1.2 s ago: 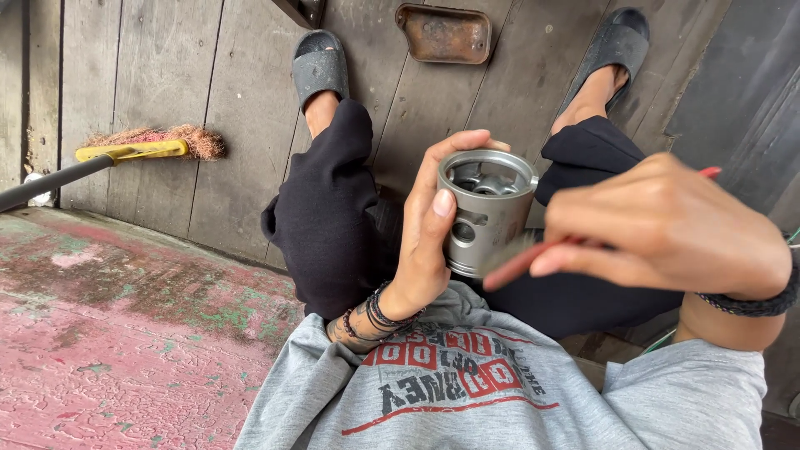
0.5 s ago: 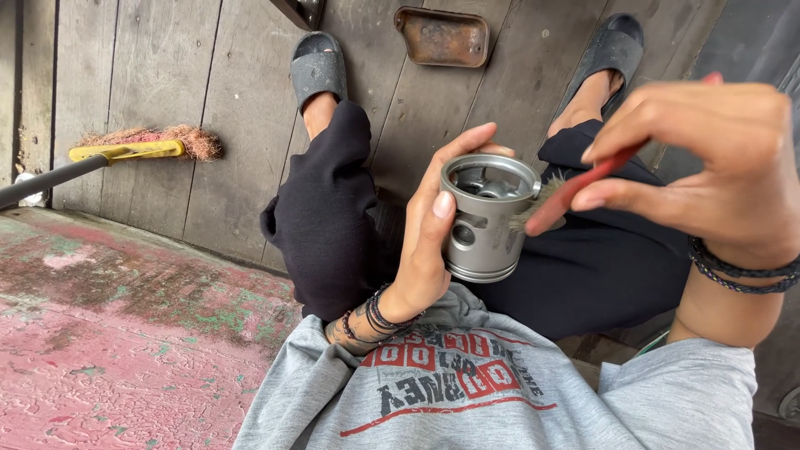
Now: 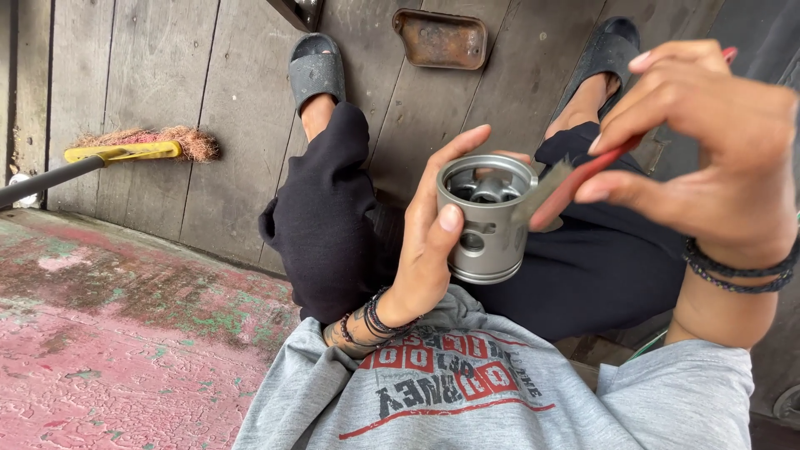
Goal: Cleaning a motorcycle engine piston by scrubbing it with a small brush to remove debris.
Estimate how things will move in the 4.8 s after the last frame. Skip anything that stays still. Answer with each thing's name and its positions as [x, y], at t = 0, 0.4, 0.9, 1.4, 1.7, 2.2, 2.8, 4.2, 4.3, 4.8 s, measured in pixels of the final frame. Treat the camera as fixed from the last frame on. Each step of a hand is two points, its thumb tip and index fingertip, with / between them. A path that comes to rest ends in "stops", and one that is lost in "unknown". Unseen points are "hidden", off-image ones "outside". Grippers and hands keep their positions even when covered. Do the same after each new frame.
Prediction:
silver metal piston: [486, 219] [488, 213] [491, 227] [482, 219] [483, 226] [488, 227] [477, 222] [477, 231] [480, 232] [483, 235]
small red-handled brush: [602, 160] [606, 153] [590, 206] [586, 196] [590, 198] [577, 232] [611, 192] [585, 221] [616, 182] [600, 194]
left hand: [463, 209]/[478, 130] [481, 220]/[475, 131] [506, 258]/[489, 137] [484, 236]/[474, 132] [445, 204]/[477, 133] [455, 206]/[485, 139] [445, 205]/[472, 140] [435, 205]/[478, 153] [436, 204]/[483, 154] [443, 203]/[497, 157]
right hand: [563, 196]/[604, 155] [569, 195]/[611, 155] [551, 240]/[589, 203] [544, 227]/[585, 188] [549, 236]/[586, 204] [542, 270]/[576, 236] [550, 231]/[593, 202] [545, 252]/[581, 223] [565, 220]/[604, 190] [553, 234]/[594, 208]

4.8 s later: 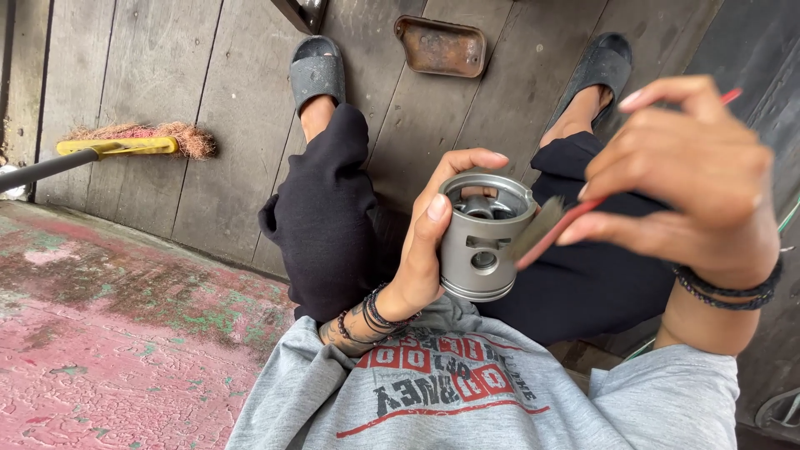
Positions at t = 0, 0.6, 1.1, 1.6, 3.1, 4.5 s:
silver metal piston: [484, 236] [479, 233] [482, 242] [483, 249] [490, 221] [493, 226]
small red-handled brush: [600, 198] [569, 248] [582, 231] [569, 245] [589, 176] [620, 147]
left hand: [445, 203]/[498, 159] [437, 206]/[489, 157] [437, 206]/[512, 162] [438, 208]/[500, 151] [471, 209]/[490, 142] [462, 212]/[487, 141]
right hand: [553, 236]/[594, 211] [542, 283]/[571, 257] [548, 268]/[589, 239] [549, 279]/[580, 243] [557, 214]/[587, 186] [584, 178]/[621, 150]

